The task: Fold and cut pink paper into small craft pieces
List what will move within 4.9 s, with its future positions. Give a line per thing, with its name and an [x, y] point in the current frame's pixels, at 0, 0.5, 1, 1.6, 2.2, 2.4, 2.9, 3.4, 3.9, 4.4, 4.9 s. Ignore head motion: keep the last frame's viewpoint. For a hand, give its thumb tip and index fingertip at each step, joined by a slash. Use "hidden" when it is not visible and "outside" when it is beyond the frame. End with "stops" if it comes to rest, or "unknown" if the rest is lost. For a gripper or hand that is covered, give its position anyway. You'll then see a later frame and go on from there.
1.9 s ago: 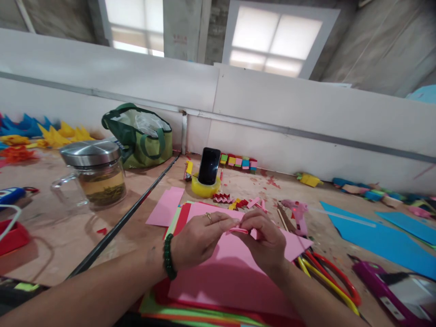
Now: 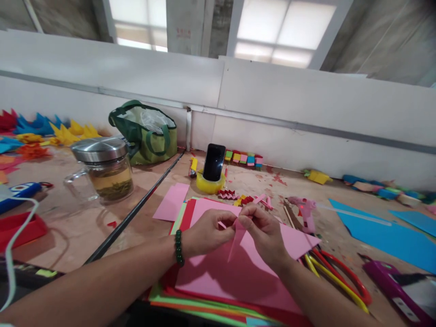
small folded pink paper: [236, 236] [237, 238] [239, 231] [249, 221] [228, 211] [225, 209] [222, 210] [234, 220] [235, 230] [232, 239] [231, 249]
left hand: [234, 230]/[236, 236] [247, 240]/[234, 244] [235, 241]/[227, 241] [238, 254]/[245, 232] [227, 213]/[225, 208] [226, 200]/[219, 185] [233, 202]/[233, 211] [248, 231]/[238, 239] [245, 238]/[236, 243] [250, 238]/[238, 249] [244, 250]/[234, 263]
right hand: [241, 215]/[242, 222] [239, 215]/[240, 222] [242, 212]/[242, 216] [259, 199]/[258, 204] [240, 211]/[241, 206] [235, 217]/[239, 215] [229, 229]/[240, 237] [241, 217]/[236, 215] [238, 221]/[243, 230] [239, 229]/[246, 233] [243, 241]/[246, 248]

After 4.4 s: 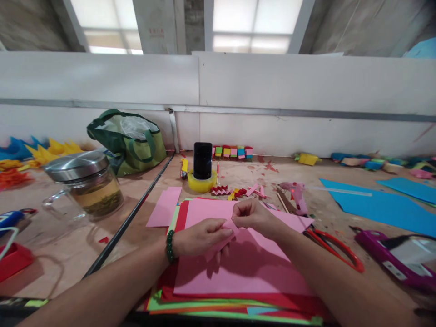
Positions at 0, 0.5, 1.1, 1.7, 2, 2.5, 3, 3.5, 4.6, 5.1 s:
small folded pink paper: [225, 234] [225, 244] [221, 233] [219, 231] [217, 229] [218, 219] [220, 218] [222, 220] [223, 230] [224, 228]
left hand: [240, 230]/[232, 243] [236, 243]/[229, 258] [231, 229]/[224, 244] [231, 228]/[224, 242] [229, 223]/[223, 238] [229, 218]/[220, 233] [230, 220]/[219, 233] [235, 227]/[223, 237] [235, 240]/[226, 250] [238, 233]/[223, 244]
right hand: [231, 223]/[238, 227] [236, 234]/[239, 241] [230, 223]/[238, 234] [232, 227]/[237, 234] [230, 222]/[235, 230] [233, 215]/[232, 226] [231, 222]/[232, 226] [235, 223]/[234, 226] [232, 229]/[236, 235] [234, 225]/[237, 236]

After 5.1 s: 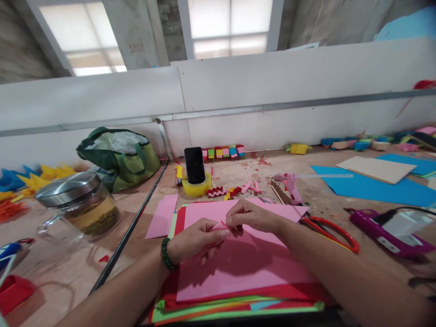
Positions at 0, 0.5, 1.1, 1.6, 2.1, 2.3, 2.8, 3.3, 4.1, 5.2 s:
small folded pink paper: [219, 228] [217, 226] [213, 231] [211, 233] [212, 231] [214, 238] [217, 230] [216, 229] [216, 233] [215, 229]
left hand: [232, 231]/[220, 244] [229, 233]/[220, 243] [226, 225]/[221, 239] [219, 220]/[219, 226] [224, 220]/[213, 228] [221, 226]/[218, 213] [215, 254]/[223, 248] [216, 264]/[218, 255] [209, 241]/[216, 222] [210, 267]/[211, 267]
right hand: [227, 224]/[232, 234] [227, 224]/[234, 236] [225, 225]/[229, 230] [226, 215]/[228, 223] [226, 214]/[229, 221] [224, 219]/[232, 225] [227, 222]/[235, 228] [227, 222]/[232, 225] stops

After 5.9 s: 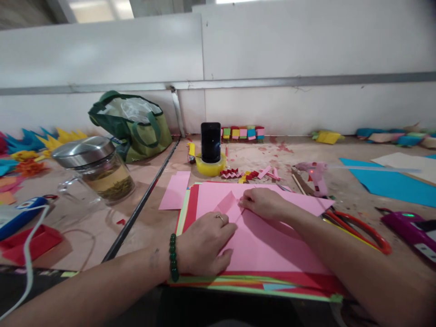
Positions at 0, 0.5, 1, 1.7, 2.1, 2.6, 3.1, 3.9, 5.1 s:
small folded pink paper: [230, 209] [228, 210] [227, 210] [229, 209] [228, 210] [229, 210] [224, 194] [228, 206] [231, 205]
left hand: [231, 250]/[232, 238] [245, 263]/[236, 233] [239, 267]/[233, 242] [234, 264]/[233, 236] [237, 263]/[233, 235] [234, 267]/[234, 231] [226, 196]/[223, 193] [231, 193]/[242, 218] [238, 196]/[234, 206]
right hand: [240, 201]/[248, 208] [240, 202]/[246, 205] [236, 221]/[244, 206] [244, 199]/[249, 199] [236, 221]/[244, 199] [253, 200]/[251, 198] [236, 204]/[241, 204] [239, 197]/[239, 198] [240, 203]/[238, 199]

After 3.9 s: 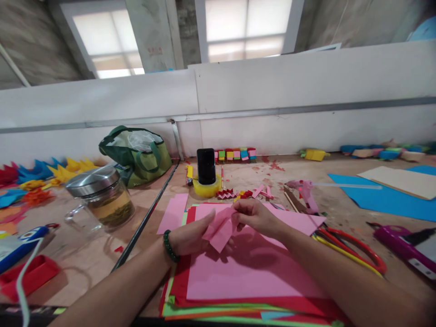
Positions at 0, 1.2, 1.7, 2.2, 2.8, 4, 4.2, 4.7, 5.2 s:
small folded pink paper: [221, 227] [223, 226] [225, 227] [226, 230] [228, 231] [230, 218] [228, 217] [225, 208] [224, 215]
left hand: [223, 214]/[235, 238] [228, 217]/[227, 226] [228, 219]/[225, 221] [229, 220]/[222, 223] [230, 225]/[228, 224] [232, 230]/[225, 235] [223, 220]/[217, 229] [217, 206]/[220, 211] [213, 205]/[214, 208]
right hand: [230, 218]/[231, 218] [229, 223]/[229, 220] [229, 221]/[229, 225] [230, 221]/[228, 225] [233, 225]/[230, 227] [237, 199]/[241, 205] [237, 203]/[238, 201] [236, 205]/[240, 211] [233, 212]/[236, 218]

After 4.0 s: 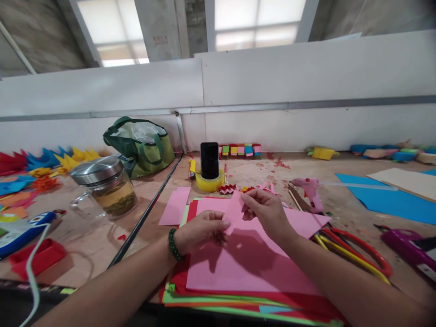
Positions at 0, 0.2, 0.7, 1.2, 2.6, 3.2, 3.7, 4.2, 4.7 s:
small folded pink paper: [233, 213] [230, 211] [228, 202] [226, 209] [220, 210] [222, 220] [224, 230] [227, 226] [228, 226]
left hand: [235, 225]/[227, 229] [225, 215]/[219, 223] [220, 200]/[223, 205] [216, 199]/[217, 202] unknown
right hand: [240, 195]/[244, 201] [241, 198]/[241, 196] [239, 200]/[243, 207] [236, 207]/[238, 213] [236, 207]/[234, 193] [233, 211]/[232, 201] [232, 221]/[229, 209] stops

